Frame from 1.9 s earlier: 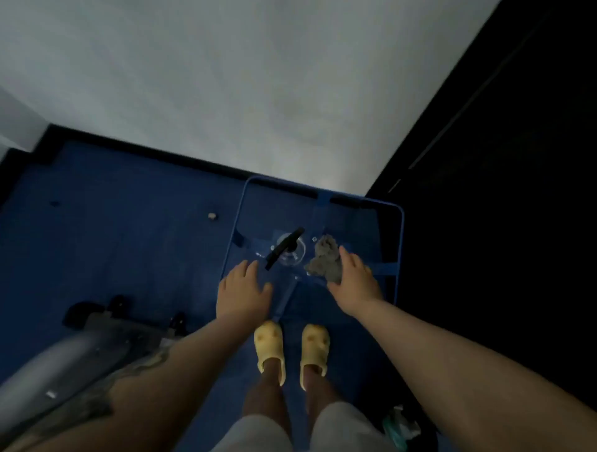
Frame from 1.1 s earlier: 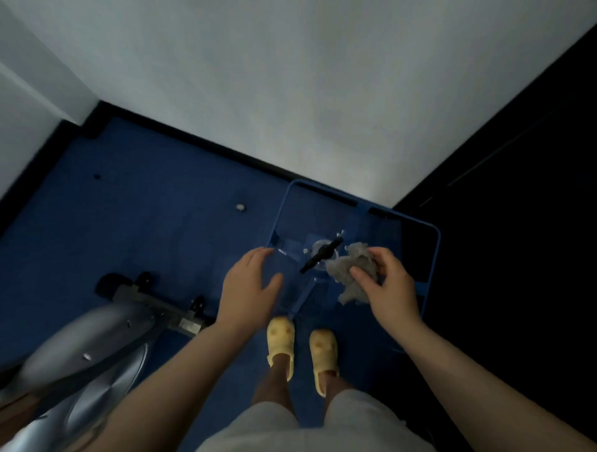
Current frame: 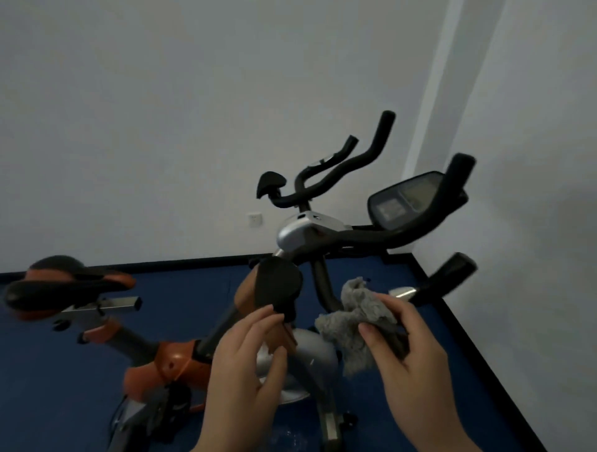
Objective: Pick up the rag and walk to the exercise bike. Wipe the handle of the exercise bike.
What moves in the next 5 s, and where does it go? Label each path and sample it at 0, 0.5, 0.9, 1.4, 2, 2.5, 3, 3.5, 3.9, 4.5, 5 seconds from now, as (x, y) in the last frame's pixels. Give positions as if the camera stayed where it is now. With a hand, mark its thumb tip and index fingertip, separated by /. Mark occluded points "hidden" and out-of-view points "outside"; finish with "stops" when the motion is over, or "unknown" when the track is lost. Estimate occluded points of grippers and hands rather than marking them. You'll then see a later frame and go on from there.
gray rag: (354, 323) (271, 284) (266, 281) (270, 286) (317, 267) (320, 269) (344, 293) (379, 299) (411, 289) (419, 292) (342, 290)
left hand: (283, 353)/(289, 316) (250, 277)/(255, 251) (253, 276)/(262, 256) (255, 260)/(271, 249) (300, 252)/(309, 244) (298, 252)/(309, 245) (340, 262)/(350, 264) (347, 272)/(350, 278) (346, 271)/(349, 277) (347, 273)/(347, 278) (336, 260)/(346, 262)
right hand: (360, 327)/(363, 299) (265, 287)/(270, 280) (255, 277)/(257, 278) (252, 288)/(257, 287) (311, 262)/(317, 256) (316, 256)/(321, 266) (344, 302)/(350, 298) (397, 284)/(404, 284) (414, 271)/(435, 272) (424, 293)/(448, 291) (332, 299)/(343, 286)

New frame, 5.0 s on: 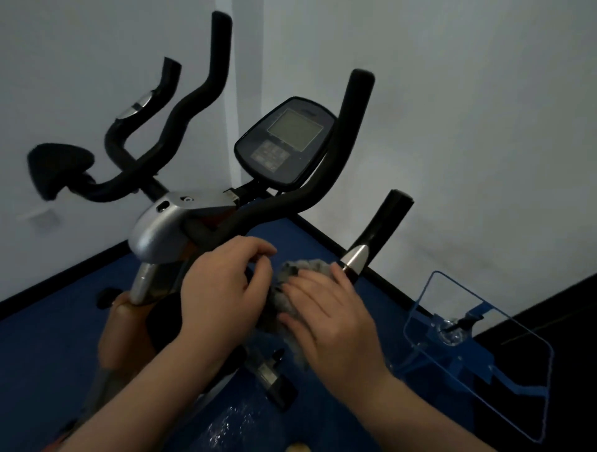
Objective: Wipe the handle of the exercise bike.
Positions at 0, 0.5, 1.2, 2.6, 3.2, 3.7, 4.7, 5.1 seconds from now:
gray rag: (290, 287) (250, 291) (232, 277) (236, 230) (327, 184) (307, 189) (361, 116) (315, 127)
left hand: (267, 255)/(275, 250) (188, 268)/(199, 252) (183, 266)/(194, 253) (197, 256)/(205, 238) (264, 191)/(275, 186) (269, 199)/(275, 185) (271, 200)/(276, 183) (274, 199)/(277, 184)
right hand: (285, 307)/(287, 281) (236, 286)/(243, 259) (220, 263)/(228, 258) (232, 231)/(225, 229) (327, 171)/(319, 168) (308, 168)/(301, 165) (371, 107)/(384, 91) (324, 111)/(324, 96)

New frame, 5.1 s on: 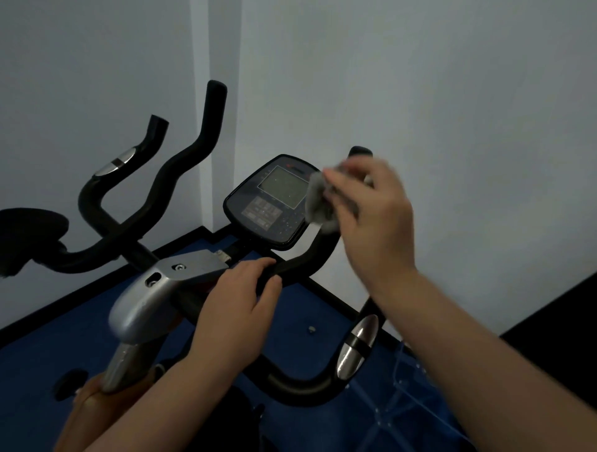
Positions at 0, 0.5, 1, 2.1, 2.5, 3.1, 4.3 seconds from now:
gray rag: (321, 202) (306, 206) (317, 202) (190, 352) (212, 355) (257, 368) (357, 317)
left hand: (279, 271)/(279, 253) (274, 283)/(274, 253) (244, 325)/(237, 267) (156, 333)/(176, 320) (163, 373)/(190, 352) (177, 370)/(189, 337) (317, 354)/(297, 377)
right hand: (331, 189)/(329, 174) (315, 197)/(313, 208) (323, 193)/(322, 201) (171, 348)/(160, 338) (203, 342)/(196, 328) (247, 360)/(251, 360) (367, 306)/(363, 293)

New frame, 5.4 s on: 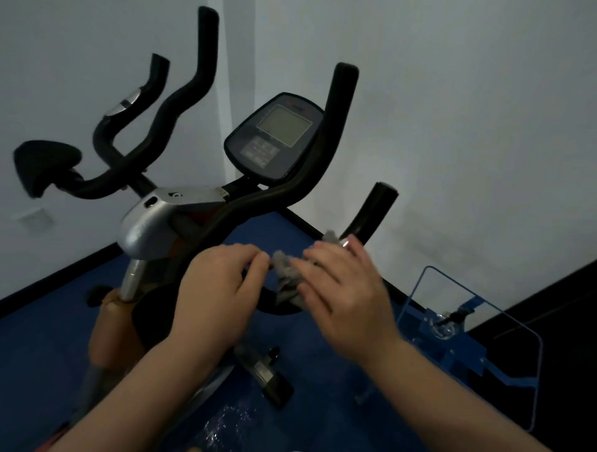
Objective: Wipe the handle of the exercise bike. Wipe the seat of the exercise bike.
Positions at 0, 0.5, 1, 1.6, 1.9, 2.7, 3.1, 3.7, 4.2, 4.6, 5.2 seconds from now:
gray rag: (289, 275) (225, 267) (224, 268) (159, 203) (161, 216) (158, 220) (80, 365) outside hidden hidden hidden
left hand: (268, 252)/(267, 276) (162, 264)/(175, 252) (168, 266)/(179, 254) (131, 241)/(125, 221) (150, 247)/(141, 218) (152, 268)/(138, 224) (55, 418)/(30, 383) unknown
right hand: (307, 275)/(300, 258) (228, 274)/(228, 254) (225, 265)/(226, 251) (160, 217)/(171, 215) (174, 225)/(164, 220) (170, 222)/(164, 215) (112, 368)/(82, 354) unknown

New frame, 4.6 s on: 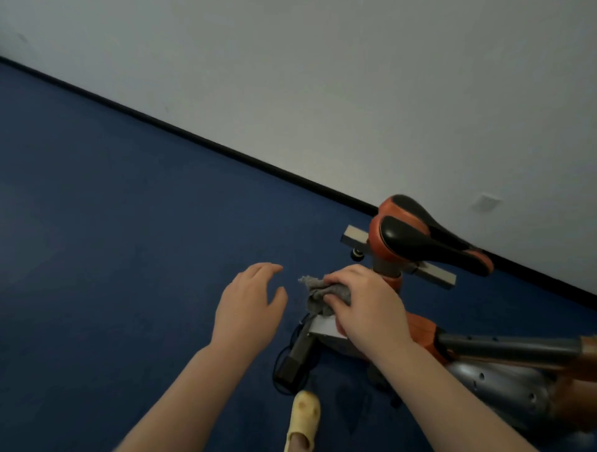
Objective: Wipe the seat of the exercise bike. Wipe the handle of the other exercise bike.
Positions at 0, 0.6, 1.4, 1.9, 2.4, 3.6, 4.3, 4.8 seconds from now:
gray rag: (323, 294) (300, 178) (351, 133) (426, 118) (501, 128) outside outside outside
left hand: (282, 284)/(281, 262) (274, 171)/(276, 160) (333, 121)/(341, 118) (411, 112)/(421, 111) (493, 114)/(506, 117) outside outside outside
right hand: (326, 294)/(323, 280) (301, 177)/(302, 169) (353, 132)/(361, 129) (428, 116)/(437, 115) (503, 126)/(515, 129) outside outside outside

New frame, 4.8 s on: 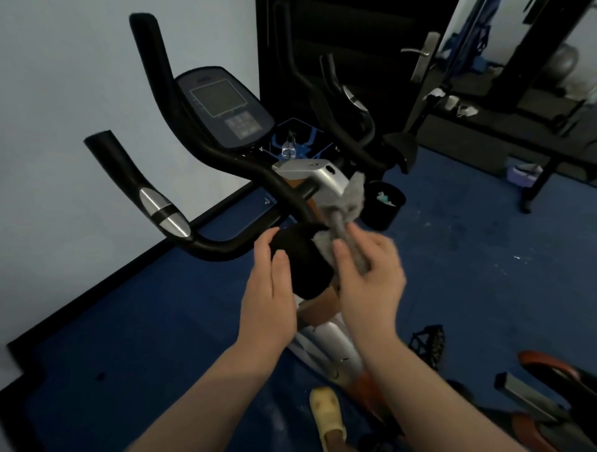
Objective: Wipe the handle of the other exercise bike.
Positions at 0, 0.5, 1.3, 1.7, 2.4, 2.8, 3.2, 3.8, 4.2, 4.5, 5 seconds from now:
gray rag: (340, 221) (354, 197) (281, 190) (300, 202) (267, 167) (307, 195) (299, 186) (263, 175) (214, 149) (174, 86) (164, 16)
left hand: (283, 251)/(285, 226) (267, 199)/(266, 178) (273, 212)/(272, 202) (272, 213)/(273, 205) (270, 215)/(269, 205) (270, 213)/(269, 204) (271, 213)/(271, 204) (217, 191)/(217, 166) (126, 131)/(117, 111) (120, 120)/(123, 115) (116, 119)/(128, 118)
right hand: (337, 245)/(347, 220) (355, 201)/(355, 188) (282, 192)/(275, 178) (304, 214)/(295, 198) (267, 171)/(256, 157) (304, 205)/(300, 194) (294, 202)/(296, 193) (254, 169)/(256, 165) (206, 154)/(211, 144) (170, 64)/(176, 65) (160, 1)/outside

